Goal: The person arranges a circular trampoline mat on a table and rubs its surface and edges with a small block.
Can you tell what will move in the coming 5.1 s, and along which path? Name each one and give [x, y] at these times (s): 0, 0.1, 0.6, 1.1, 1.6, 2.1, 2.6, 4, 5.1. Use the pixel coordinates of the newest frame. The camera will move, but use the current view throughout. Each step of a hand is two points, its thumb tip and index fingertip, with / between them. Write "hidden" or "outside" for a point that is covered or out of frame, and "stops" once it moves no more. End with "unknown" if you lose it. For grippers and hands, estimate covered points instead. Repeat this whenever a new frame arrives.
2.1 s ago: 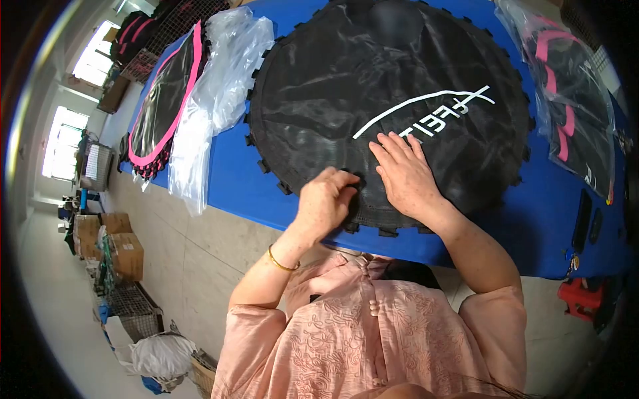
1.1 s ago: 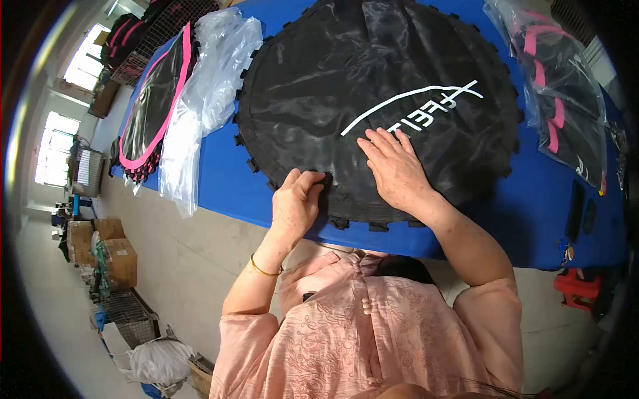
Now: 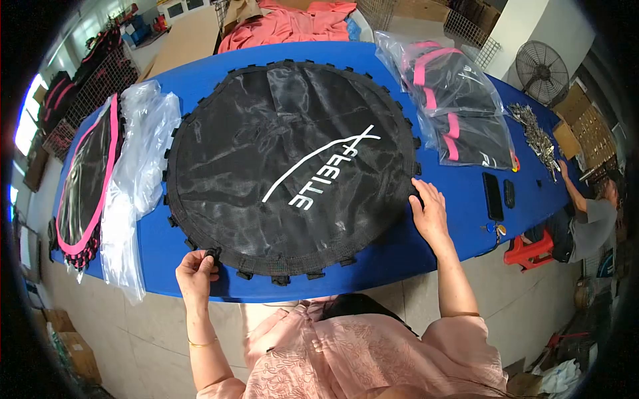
small black ring-shaped block: [214, 254] [213, 252] [204, 231] [203, 219] [196, 206] [249, 216] [271, 228] [307, 221] [219, 205]
left hand: [208, 255]/[208, 254] [208, 253]/[207, 252] [200, 232]/[200, 230] [203, 221]/[203, 220] [193, 208]/[189, 203] [240, 222]/[238, 214] [262, 233]/[263, 224] [298, 226]/[296, 217] [216, 211]/[213, 202]
right hand: [412, 197]/[416, 180] [411, 198]/[414, 182] [412, 197]/[409, 190] [418, 200]/[413, 195] [399, 221]/[395, 218] [390, 206]/[385, 201] [389, 206]/[385, 201] unknown

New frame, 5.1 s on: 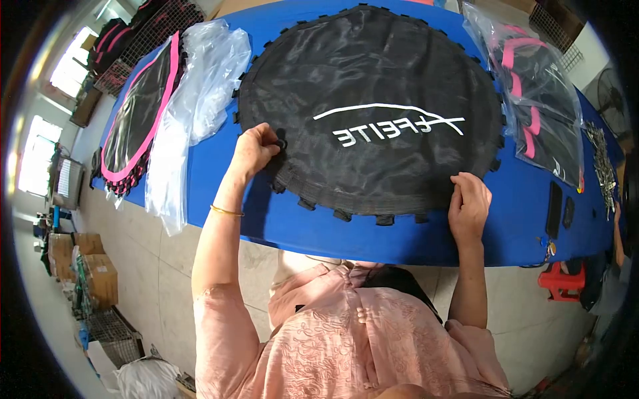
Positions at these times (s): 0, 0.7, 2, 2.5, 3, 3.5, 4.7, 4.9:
small black ring-shaped block: [281, 145] [285, 149] [272, 135] [263, 107] [293, 103] [311, 144] [455, 173] [452, 172]
left hand: [276, 150]/[274, 140] [282, 155]/[280, 146] [269, 140]/[265, 132] [260, 111]/[256, 105] [287, 107]/[283, 100] [307, 148]/[308, 139] [223, 372]/[277, 353] [219, 391]/[253, 380]

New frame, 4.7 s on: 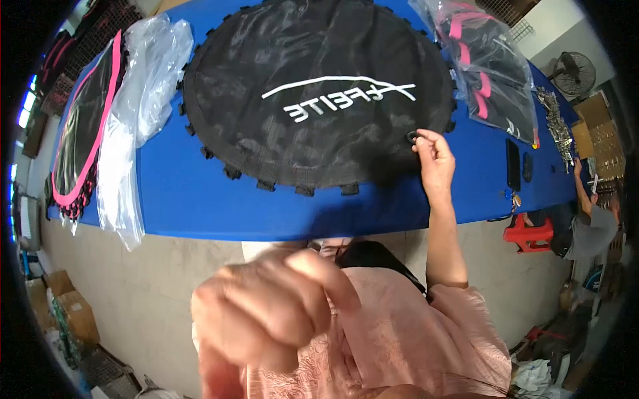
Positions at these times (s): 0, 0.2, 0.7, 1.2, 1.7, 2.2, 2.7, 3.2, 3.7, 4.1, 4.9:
small black ring-shaped block: [412, 137] [409, 136] [407, 137] [406, 137] [406, 138] [406, 138] [406, 138] [402, 139] [400, 139] [431, 108] [409, 116]
left hand: [237, 393]/[286, 349] outside/[268, 390] [289, 393]/[245, 390] outside outside outside outside [325, 212]/[317, 215] [320, 197]/[316, 185] stops

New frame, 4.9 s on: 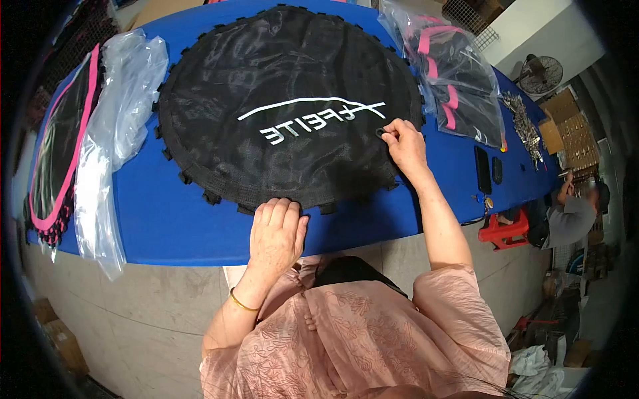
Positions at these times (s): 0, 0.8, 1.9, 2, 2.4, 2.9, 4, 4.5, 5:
small black ring-shaped block: [380, 133] [377, 146] [341, 131] [338, 135] [322, 148] [283, 174] [258, 164] [215, 160] [212, 163]
right hand: [386, 134]/[390, 130] [382, 149]/[387, 143] [347, 135]/[353, 130] [342, 141]/[347, 135] [328, 150]/[333, 144] [289, 174]/[293, 167] [265, 160]/[266, 152] [219, 159]/[221, 152] [215, 160]/[217, 154]

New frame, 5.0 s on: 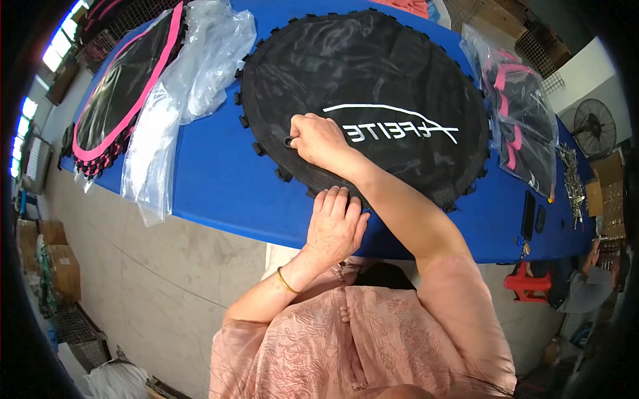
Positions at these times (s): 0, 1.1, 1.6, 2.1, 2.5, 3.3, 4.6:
small black ring-shaped block: [290, 143] [315, 125] [305, 126] [338, 86] [326, 97] [389, 162] [347, 176]
left hand: [365, 217]/[356, 198] [332, 196]/[312, 174] unknown
right hand: [294, 141]/[297, 135] [319, 125]/[324, 118] [310, 126]/[313, 120] [339, 87]/[346, 82] [329, 98]/[335, 93] [394, 164]/[400, 158] [353, 174]/[355, 169]

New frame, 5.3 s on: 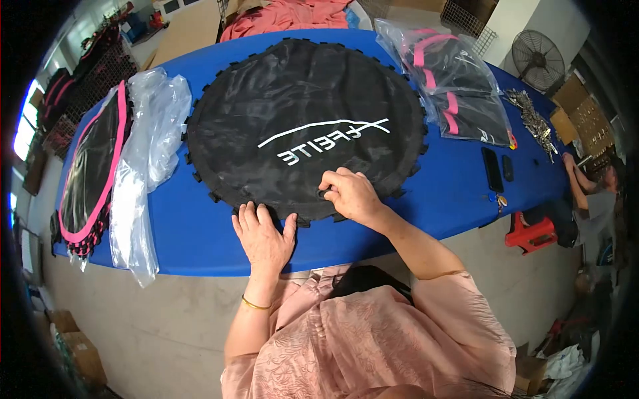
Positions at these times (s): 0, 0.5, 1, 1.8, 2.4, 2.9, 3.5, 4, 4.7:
small black ring-shaped block: [323, 194] [381, 164] [379, 163] [379, 162] [382, 161] [380, 162] [346, 199] [398, 138] [395, 122]
left hand: [292, 216]/[260, 204] [293, 215]/[261, 206] [292, 216]/[261, 208] [293, 218]/[262, 205] [294, 227]/[264, 207] [292, 223]/[263, 204] [267, 216]/[242, 201] [281, 219]/[256, 201] [282, 219]/[258, 201]
right hand: [328, 194]/[326, 188] [384, 166]/[387, 159] [383, 166]/[384, 159] [384, 166]/[384, 159] [387, 166]/[387, 159] [385, 165]/[386, 158] [353, 203]/[353, 196] [400, 140]/[404, 136] [396, 123]/[401, 120]

